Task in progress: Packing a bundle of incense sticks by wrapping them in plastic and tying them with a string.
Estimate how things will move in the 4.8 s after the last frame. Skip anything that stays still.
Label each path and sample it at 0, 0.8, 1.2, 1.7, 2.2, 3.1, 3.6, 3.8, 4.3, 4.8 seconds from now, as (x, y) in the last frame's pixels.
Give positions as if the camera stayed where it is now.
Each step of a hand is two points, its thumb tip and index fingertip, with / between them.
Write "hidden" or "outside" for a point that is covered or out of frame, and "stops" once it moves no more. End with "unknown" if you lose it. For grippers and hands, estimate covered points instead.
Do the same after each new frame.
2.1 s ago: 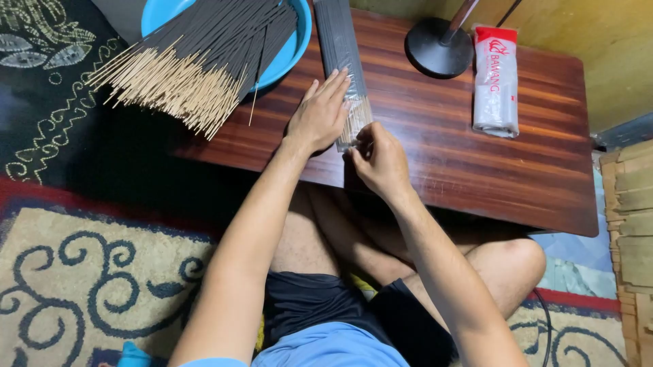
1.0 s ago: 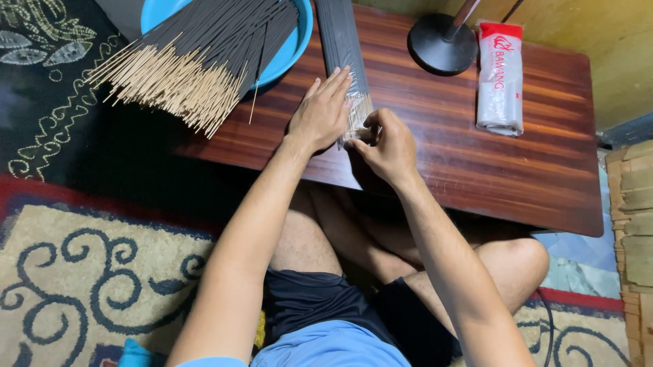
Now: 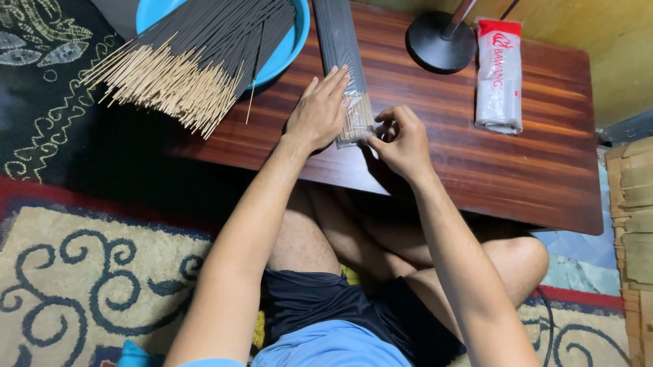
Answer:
single black incense stick: (258, 58) (258, 58) (258, 58) (258, 58) (261, 48) (376, 65) (390, 87) (379, 97) (349, 131) (355, 167)
left hand: (346, 101)/(345, 76) (345, 101)/(346, 76) (345, 101)/(345, 75) (348, 101)/(349, 81) (247, 97)/(241, 83) (345, 130)/(336, 128) (368, 160)/(359, 152) (347, 129)/(341, 120) (340, 109)/(342, 103) (328, 98)/(334, 96)
right hand: (365, 140)/(379, 122) (372, 140)/(381, 130) (375, 143)/(379, 140) (366, 141)/(371, 137) (365, 142)/(378, 132) (374, 129)/(375, 131) (367, 139)/(369, 138) (374, 151)/(372, 150) (356, 164)/(367, 137) (356, 173)/(352, 168)

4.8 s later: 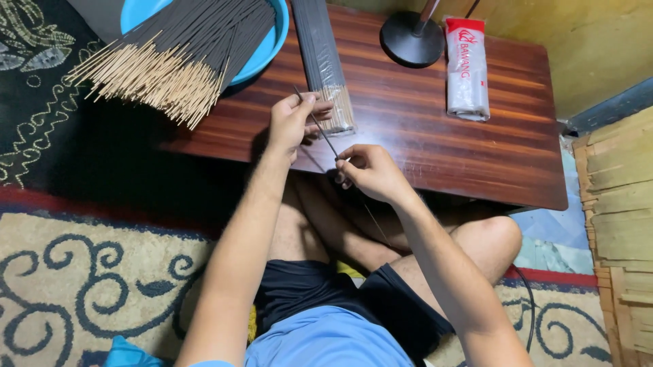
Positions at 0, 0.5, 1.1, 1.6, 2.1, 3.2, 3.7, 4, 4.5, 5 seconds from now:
single black incense stick: (340, 161) (372, 193) (381, 204) (368, 194) (348, 188) (337, 144) (330, 123) (332, 120) (328, 98) (326, 77)
left hand: (312, 96)/(317, 95) (327, 137)/(320, 118) (328, 131)/(322, 125) (328, 129)/(317, 123) (333, 129)/(322, 128) (330, 96)/(327, 72) stops
right hand: (341, 166)/(337, 162) (357, 165)/(357, 163) (360, 176)/(360, 177) (350, 169)/(350, 169) (342, 168)/(343, 163) (336, 143)/(345, 139) (330, 131)/(337, 128) (344, 161)/(351, 155) (336, 147)/(345, 139) (336, 132)/(342, 126)

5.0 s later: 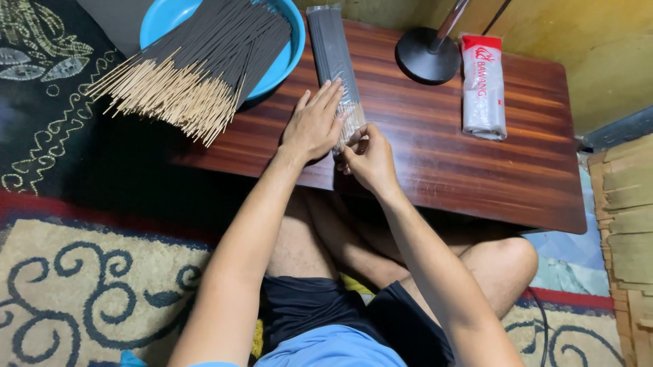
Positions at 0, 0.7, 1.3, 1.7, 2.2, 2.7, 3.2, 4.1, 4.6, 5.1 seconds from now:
left hand: (344, 116)/(341, 89) (345, 116)/(342, 90) (344, 115)/(342, 90) (343, 114)/(342, 89) (343, 114)/(342, 89) (343, 115)/(342, 89) (344, 116)/(346, 94) (346, 82)/(330, 56) (346, 80)/(331, 48) (317, 83)/(314, 76)
right hand: (346, 148)/(353, 143) (348, 157)/(352, 146) (342, 150)/(355, 139) (339, 149)/(353, 136) (363, 149)/(365, 136) (361, 149)/(362, 137) (354, 150)/(366, 133) (366, 156)/(367, 131) (368, 156)/(371, 135) (372, 154)/(375, 135)

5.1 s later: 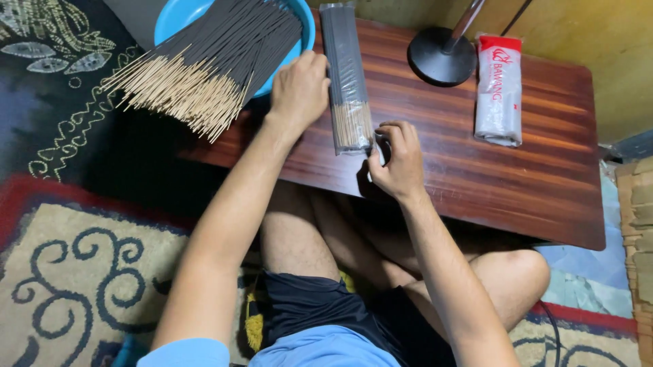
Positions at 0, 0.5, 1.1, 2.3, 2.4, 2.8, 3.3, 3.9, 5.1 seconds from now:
single black incense stick: hidden hidden (271, 69) (312, 85) (320, 92) (368, 120) (359, 168) (377, 182) (380, 214)
single black incense stick: hidden hidden (272, 77) (256, 88) stops
left hand: (323, 79)/(320, 72) (245, 78)/(242, 72) (271, 77)/(265, 62) (317, 94)/(306, 92) (329, 109)/(318, 103) (365, 167)/(357, 155) (342, 107)/(351, 102) (351, 136)/(348, 124) (348, 137)/(341, 130)
right hand: (377, 151)/(379, 131) (377, 151)/(379, 132) (378, 150)/(380, 131) (373, 145)/(373, 133) (375, 141)/(376, 131) (365, 137)/(364, 136) (361, 176)/(355, 183) (371, 170)/(372, 164) (371, 197)/(372, 197)

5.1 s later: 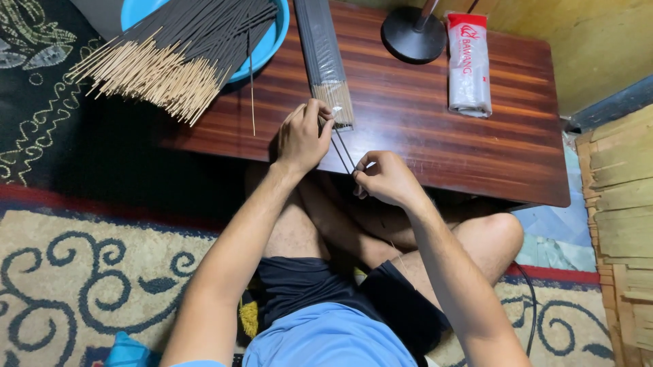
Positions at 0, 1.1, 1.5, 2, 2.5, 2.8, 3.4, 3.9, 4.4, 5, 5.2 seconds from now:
single black incense stick: (367, 194) (344, 168) (339, 158) (334, 139) (332, 123) (325, 99) (325, 88) hidden hidden hidden hidden
left hand: (332, 122)/(325, 115) (331, 124)/(318, 123) (328, 96)/(327, 75) stops
right hand: (357, 178)/(358, 179) (335, 155)/(337, 152) (328, 134)/(341, 131) (337, 144)/(349, 139) (341, 164)/(352, 157) (333, 130)/(345, 125) (329, 128)/(339, 126) (337, 135)/(347, 122) (331, 130)/(348, 118) (346, 134)/(359, 109) (355, 132)/(355, 114)

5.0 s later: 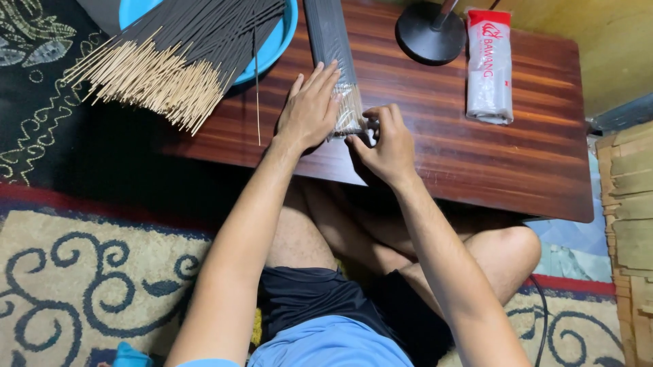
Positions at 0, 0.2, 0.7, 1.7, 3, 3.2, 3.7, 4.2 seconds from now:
plastic sleeve filled with incense sticks: (333, 55) (333, 55) (333, 56) (336, 74) (322, 133) (330, 132) stops
left hand: (337, 97)/(337, 72) (336, 97)/(337, 72) (337, 98)/(336, 72) (356, 94)/(350, 76) (342, 161)/(354, 128) (350, 163)/(357, 128) (357, 162)/(360, 126) (360, 165)/(361, 126)
right hand: (352, 140)/(367, 114) (362, 138)/(363, 120) (360, 142)/(359, 114) (379, 134)/(382, 116) (411, 133)/(419, 102) (423, 148)/(438, 114) (402, 156)/(411, 124) (402, 159)/(421, 127)

